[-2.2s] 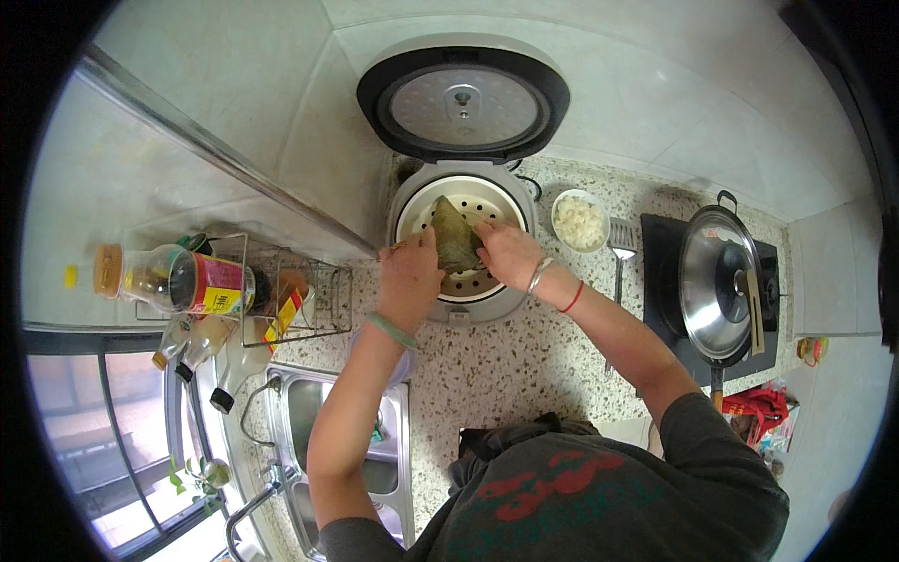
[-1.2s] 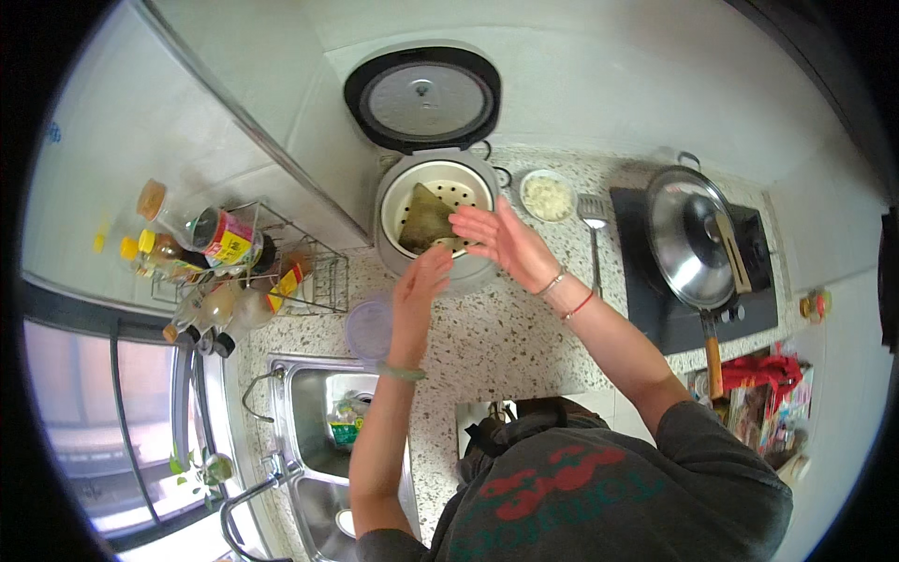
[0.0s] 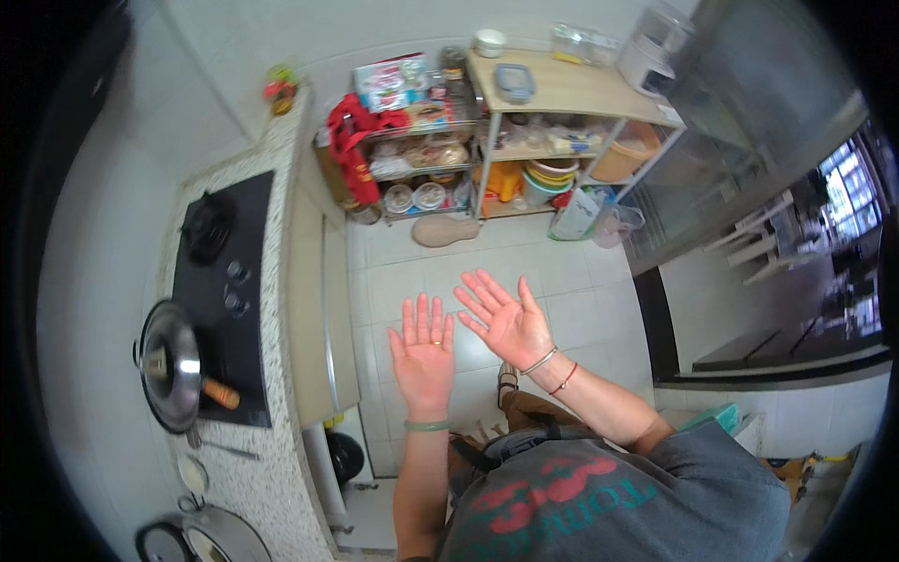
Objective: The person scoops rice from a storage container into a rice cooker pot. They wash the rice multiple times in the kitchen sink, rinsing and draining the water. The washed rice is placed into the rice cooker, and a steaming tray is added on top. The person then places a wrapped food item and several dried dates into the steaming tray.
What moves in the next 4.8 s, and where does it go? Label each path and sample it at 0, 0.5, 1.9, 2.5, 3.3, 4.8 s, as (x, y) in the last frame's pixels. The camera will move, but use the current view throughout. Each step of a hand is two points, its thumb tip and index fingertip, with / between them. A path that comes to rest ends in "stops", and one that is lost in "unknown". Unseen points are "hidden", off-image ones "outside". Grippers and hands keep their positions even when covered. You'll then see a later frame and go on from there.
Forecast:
clear plastic bag of dried dates: hidden hidden hidden (523, 162) (479, 220) (381, 505)
left hand: (386, 330)/(408, 299) (502, 209)/(518, 200) (484, 159)/(490, 159) (495, 158)/(503, 164) (451, 234)/(460, 232) (369, 528)/(366, 503)
right hand: (524, 273)/(474, 268) (591, 200)/(561, 190) (510, 152)/(510, 147) (539, 149)/(541, 147) (503, 203)/(491, 190) (366, 491)/(360, 502)

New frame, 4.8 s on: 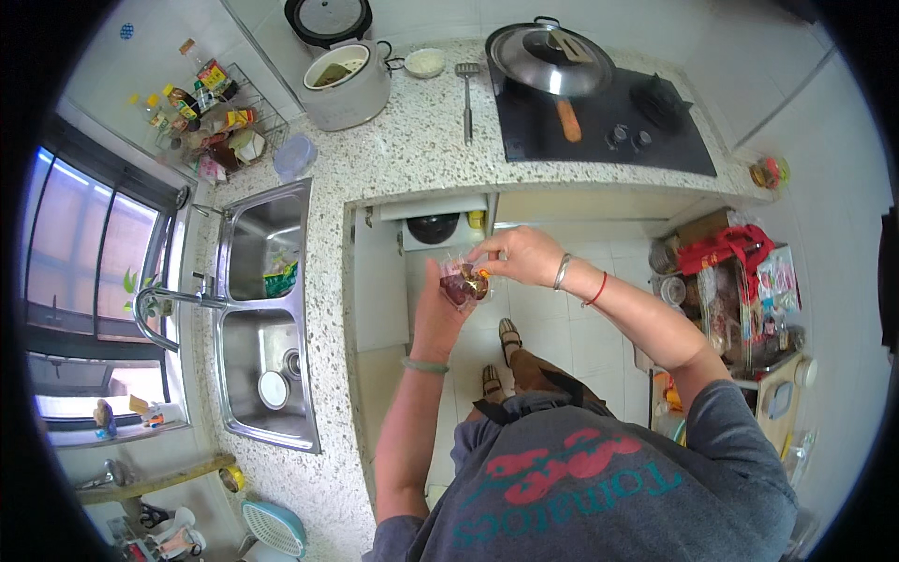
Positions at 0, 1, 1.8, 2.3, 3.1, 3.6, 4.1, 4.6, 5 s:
clear plastic bag of dried dates: (462, 281) (366, 206) (324, 166) (328, 124) (324, 107) (323, 96) stops
dried red date: hidden hidden hidden (321, 79) (344, 65) (332, 55) stops
left hand: (430, 262)/(460, 263) (333, 197)/(357, 190) (303, 155)/(319, 155) (298, 124)/(318, 119) (294, 114)/(314, 109) (301, 99)/(317, 96) (304, 92)/(319, 94) stops
right hand: (485, 268)/(469, 259) (377, 197)/(365, 188) (331, 165)/(320, 156) (326, 83)/(328, 84) (348, 67)/(351, 68) (330, 87)/(326, 91) (326, 97)/(318, 96) (332, 94)/(322, 94) (329, 89)/(328, 93)

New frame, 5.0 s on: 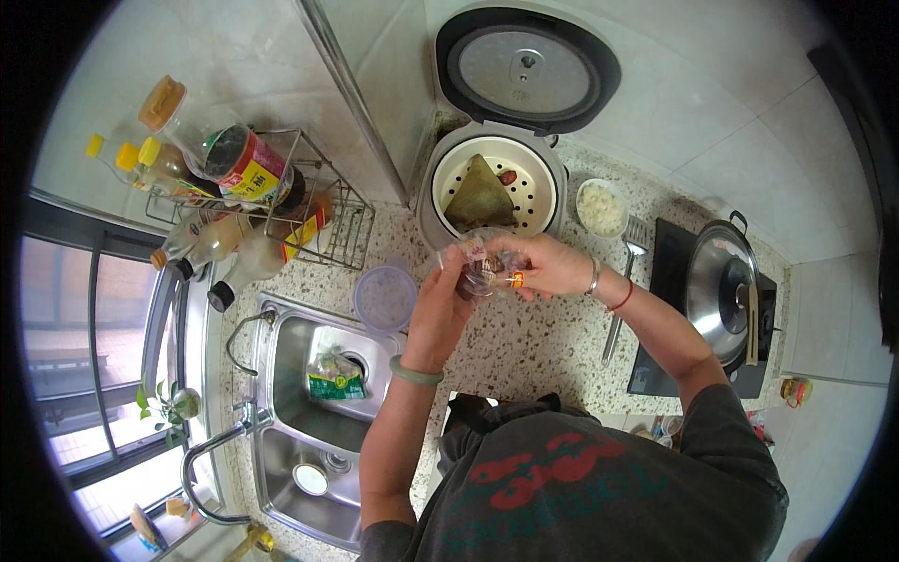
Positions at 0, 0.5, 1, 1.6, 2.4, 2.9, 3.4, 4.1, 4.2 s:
pair of dried red dates: hidden hidden (508, 262) (517, 221) (509, 178) stops
left hand: (448, 250)/(477, 248) (456, 258)/(480, 258) (457, 260)/(475, 255) (440, 257)/(461, 250) (445, 266)/(468, 260) (448, 271)/(471, 264) (443, 260)/(471, 248) (438, 269)/(474, 257) (439, 269)/(475, 257)
right hand: (496, 277)/(484, 258) (516, 279)/(491, 269) (496, 282)/(479, 262) (514, 232)/(507, 218) (524, 187)/(525, 173) (525, 177)/(518, 162) (522, 260)/(518, 252) (521, 264)/(503, 263) (521, 264)/(503, 264)

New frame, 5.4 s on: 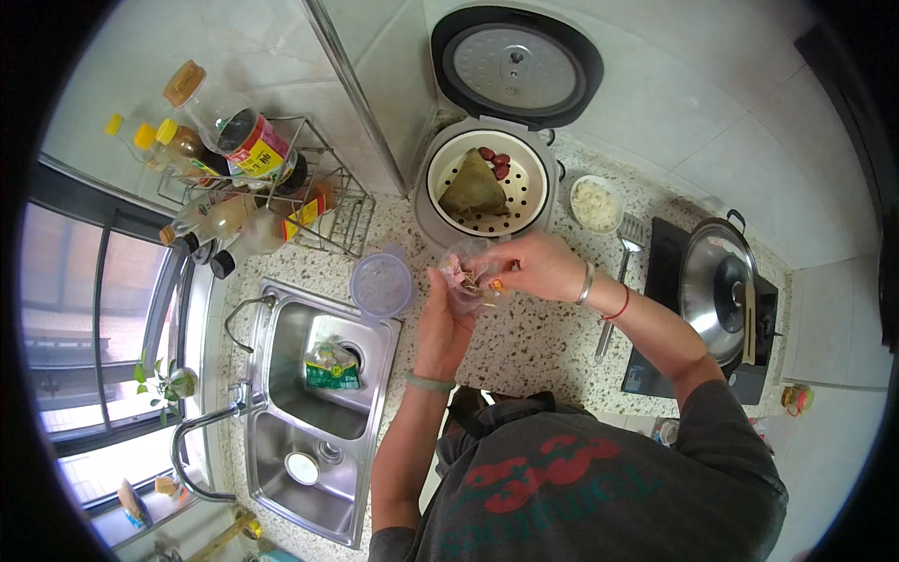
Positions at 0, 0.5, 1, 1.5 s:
right hand: (495, 277)/(473, 263) (491, 274)/(475, 255) (483, 269)/(474, 251) (492, 263)/(488, 243)

